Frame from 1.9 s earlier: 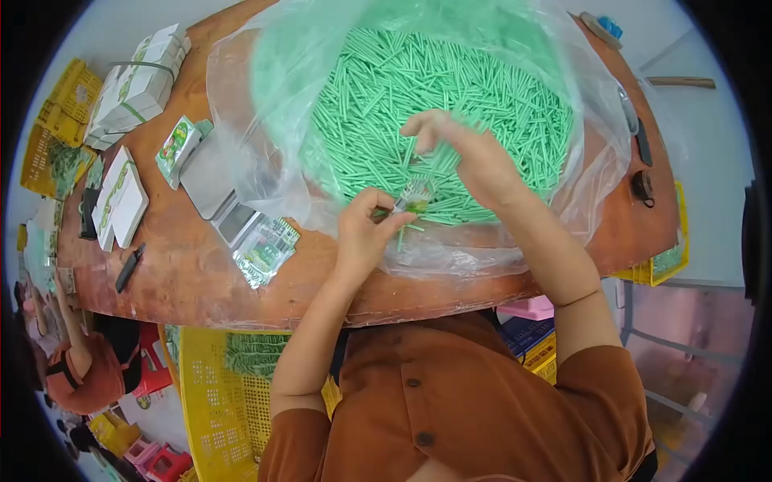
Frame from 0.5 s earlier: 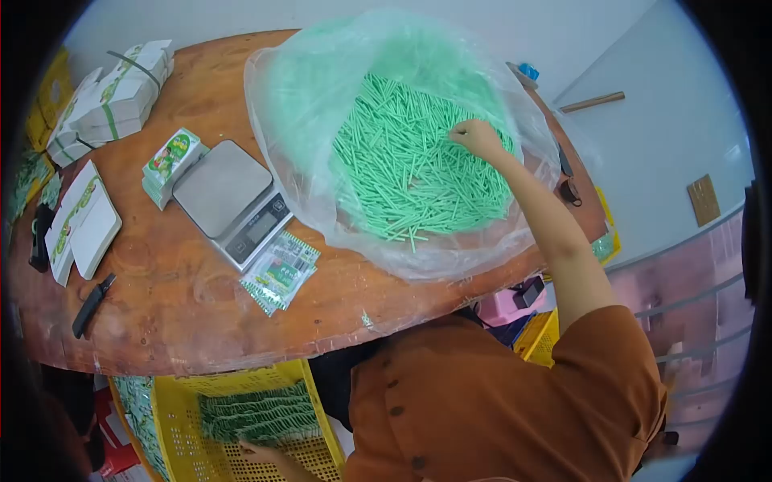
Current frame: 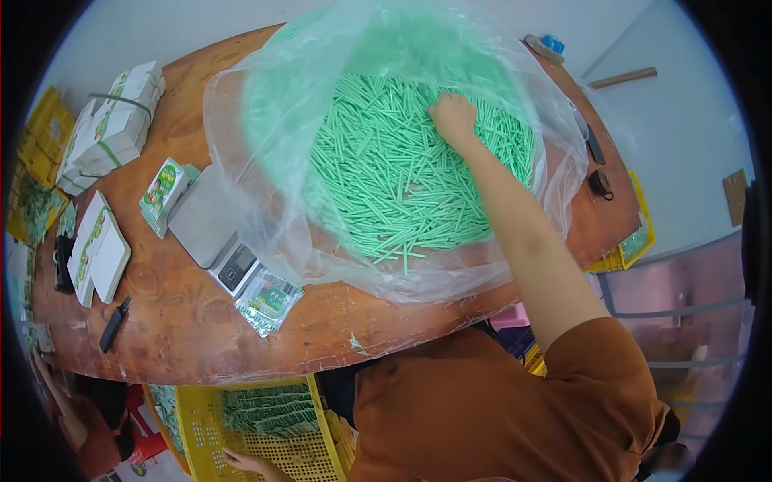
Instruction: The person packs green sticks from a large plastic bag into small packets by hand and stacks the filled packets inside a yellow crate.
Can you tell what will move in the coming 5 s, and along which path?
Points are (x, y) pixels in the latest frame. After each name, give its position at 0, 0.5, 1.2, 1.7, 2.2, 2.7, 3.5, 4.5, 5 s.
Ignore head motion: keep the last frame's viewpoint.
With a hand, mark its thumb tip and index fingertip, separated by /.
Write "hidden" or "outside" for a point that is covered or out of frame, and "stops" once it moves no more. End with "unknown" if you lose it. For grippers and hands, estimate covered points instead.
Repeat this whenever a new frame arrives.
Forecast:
small green printed packet: (269, 300) (269, 300) (281, 290) (354, 352) (411, 248) (423, 225) hidden hidden hidden
bunch of green sticks: (435, 106) (421, 144) (437, 160) (444, 160) (475, 190) hidden hidden hidden hidden
bunch of green sticks: hidden hidden hidden hidden hidden hidden hidden (383, 103) (448, 165)
left hand: (223, 450)/(222, 450) (265, 366)/(268, 351) (327, 321)/(290, 304) (353, 365)/(353, 356) (414, 260)/(406, 256) (407, 249)/(410, 233) (259, 425)/(259, 427) (234, 438)/(221, 422) (459, 173)/(439, 151)
right hand: (431, 105)/(446, 103) (431, 156)/(432, 148) (437, 165)/(434, 153) (433, 169)/(434, 164) (468, 165)/(458, 193) (441, 232)/(436, 218) (330, 268)/(326, 244) (390, 116)/(395, 114) (456, 184)/(455, 172)

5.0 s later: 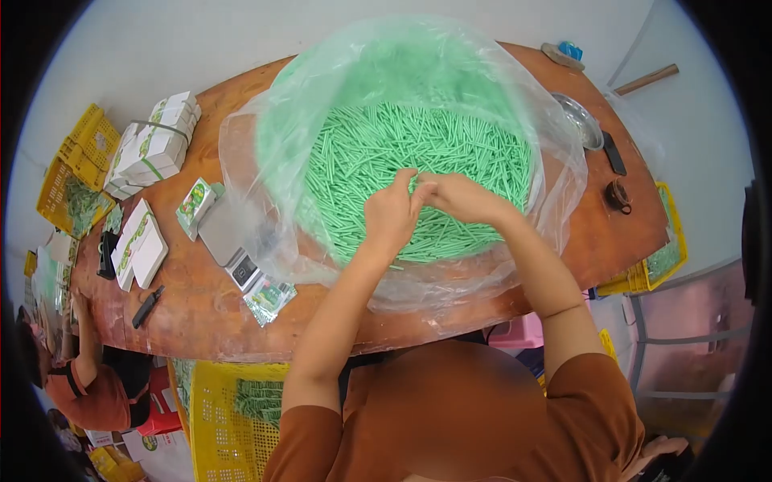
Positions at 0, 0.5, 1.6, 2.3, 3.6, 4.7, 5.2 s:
small green printed packet: (270, 299) (270, 299) (331, 347) (384, 256) (371, 252) hidden hidden
bunch of green sticks: (415, 183) (440, 167) (418, 188) (379, 239) hidden hidden hidden
left hand: (425, 191)/(410, 170) (443, 163)/(420, 136) (315, 354)/(316, 349) (376, 256)/(377, 251) (346, 254)/(350, 250) (262, 409)/(262, 418) (227, 414)/(219, 416)
right hand: (418, 201)/(423, 190) (443, 176)/(447, 164) (408, 196)/(415, 197) (378, 234)/(362, 235) (386, 206)/(382, 198) (347, 218)/(351, 211) (365, 136)/(378, 133)

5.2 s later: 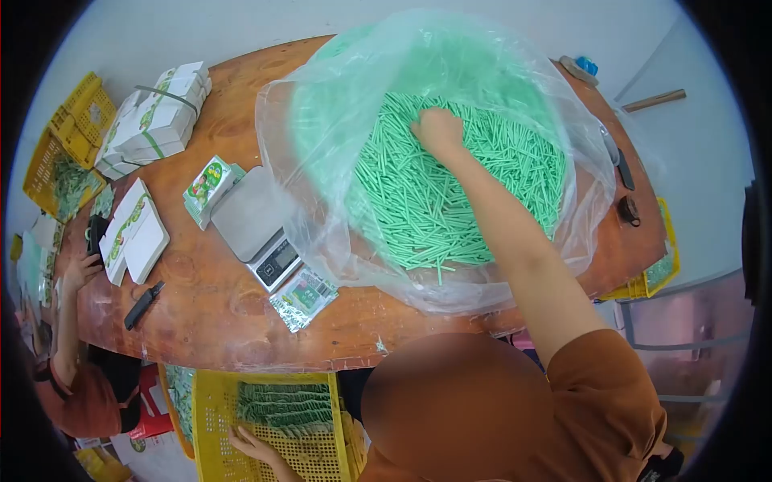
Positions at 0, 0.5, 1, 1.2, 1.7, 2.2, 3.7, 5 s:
small green printed packet: (303, 298) (303, 298) (303, 298) (303, 298) (376, 346) (375, 363) (414, 258) hidden
bunch of green sticks: (417, 124) (463, 184) (484, 182) (486, 184) (491, 188) (499, 205) hidden hidden
left hand: (238, 426)/(227, 427) (442, 239)/(435, 203) (490, 196)/(445, 137) (485, 201)/(455, 156) (379, 372)/(360, 346) (371, 367)/(374, 360) (400, 266)/(400, 251) (262, 419)/(261, 422)
right hand: (413, 128)/(424, 127) (461, 189)/(466, 181) (486, 192)/(481, 172) (460, 208)/(453, 188) (466, 194)/(465, 197) (480, 201)/(482, 202) (439, 234)/(431, 237) (452, 173)/(467, 163)

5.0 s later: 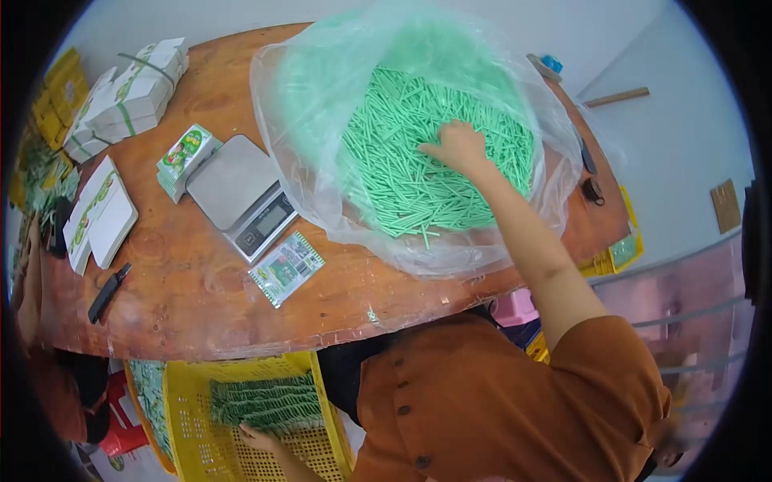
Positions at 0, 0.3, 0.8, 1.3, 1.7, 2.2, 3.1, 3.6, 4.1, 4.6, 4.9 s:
small green printed packet: (286, 269) (286, 269) (286, 269) (286, 269) (286, 269) (286, 269) (336, 323) (427, 224) (430, 231) (421, 202) (412, 192)
bunch of green sticks: hidden (422, 134) (460, 136) (426, 160) (487, 110) (471, 146) (463, 141) (466, 183) hidden hidden hidden
left hand: (240, 421)/(239, 425) (205, 418)/(198, 410) (392, 194)/(381, 167) (434, 138)/(418, 118) (471, 95)/(436, 67) (302, 254)/(273, 239) (336, 324)/(337, 320) (429, 232)/(418, 230) (416, 234)/(420, 217) (399, 220)/(402, 204) (388, 219)/(391, 197)
right hand: (432, 145)/(446, 137) (426, 137)/(432, 133) (464, 145)/(451, 141) (427, 167)/(429, 155) (465, 113)/(463, 110) (463, 150)/(459, 148) (449, 145)/(447, 137) (450, 179)/(436, 191) (429, 174)/(423, 162) (454, 172)/(450, 172) (448, 187)/(434, 170)

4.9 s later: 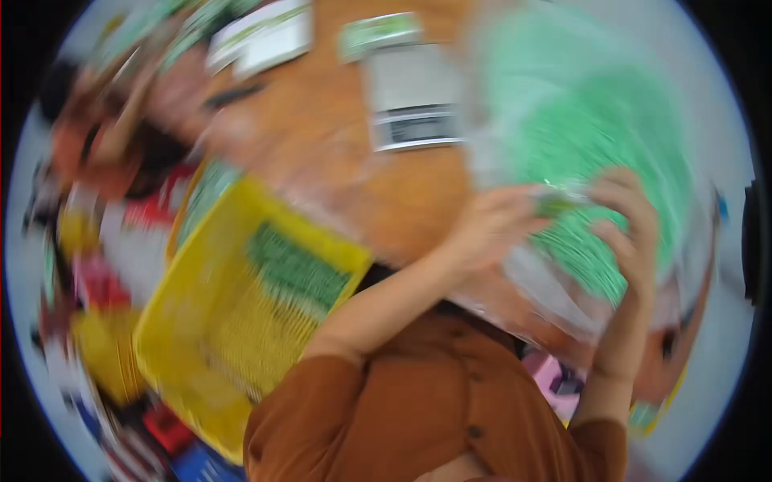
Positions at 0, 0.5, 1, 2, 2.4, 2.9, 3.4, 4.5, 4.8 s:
small green printed packet: (560, 198) (260, 247) hidden hidden hidden hidden hidden hidden hidden
stack of empty printed packets: (379, 33) (379, 33) (379, 33) (411, 81) (537, 221) (618, 290) (624, 276) (616, 352) (427, 237)
left hand: (524, 203)/(539, 188) (259, 258)/(259, 248) (232, 238)/(226, 236) (378, 54)/outside (544, 239)/(567, 172) (647, 333)/(669, 307) (661, 315)/(672, 286) (614, 361)/(629, 343) (420, 263)/(421, 234)
right hand: (590, 219)/(591, 195) (375, 265)/(359, 268) (405, 244)/(397, 233) (463, 113)/(441, 95) (580, 275)/(622, 246) (659, 346)/(659, 352) (716, 313)/(719, 314) (619, 375)/(634, 357) (527, 367)/(533, 317)

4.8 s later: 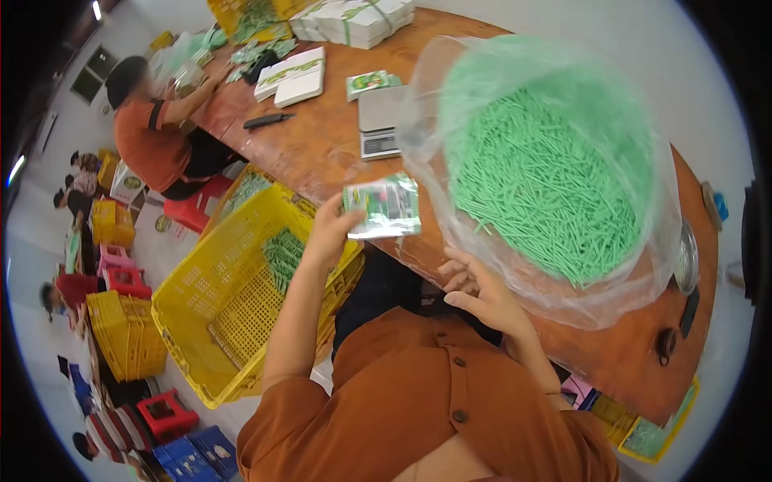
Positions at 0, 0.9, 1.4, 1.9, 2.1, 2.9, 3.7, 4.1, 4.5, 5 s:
stack of empty printed packets: (382, 207) (383, 170) stops
small green printed packet: hidden hidden hidden hidden hidden hidden hidden hidden (386, 173) (488, 208)
bunch of green sticks: hidden hidden hidden hidden hidden (529, 182) (560, 160) (527, 174) (484, 171) (535, 172)
left hand: (365, 211)/(369, 195) (386, 193)/(387, 166) (387, 186)/(388, 163) (388, 188)/(389, 164) (389, 193)/(387, 164) (367, 173)/(362, 155) (528, 108)/(555, 124) (381, 177)/(385, 158) (383, 181)/(389, 173) (484, 214)/(478, 200)
right hand: (448, 297)/(450, 253) (382, 235)/(380, 221) (525, 195)/(509, 182) (492, 206)/(496, 197) (484, 204)/(490, 196) (528, 184)/(530, 189) (544, 147)/(549, 140) (518, 164)/(516, 166) (475, 177)/(487, 169) (526, 164)/(527, 167)

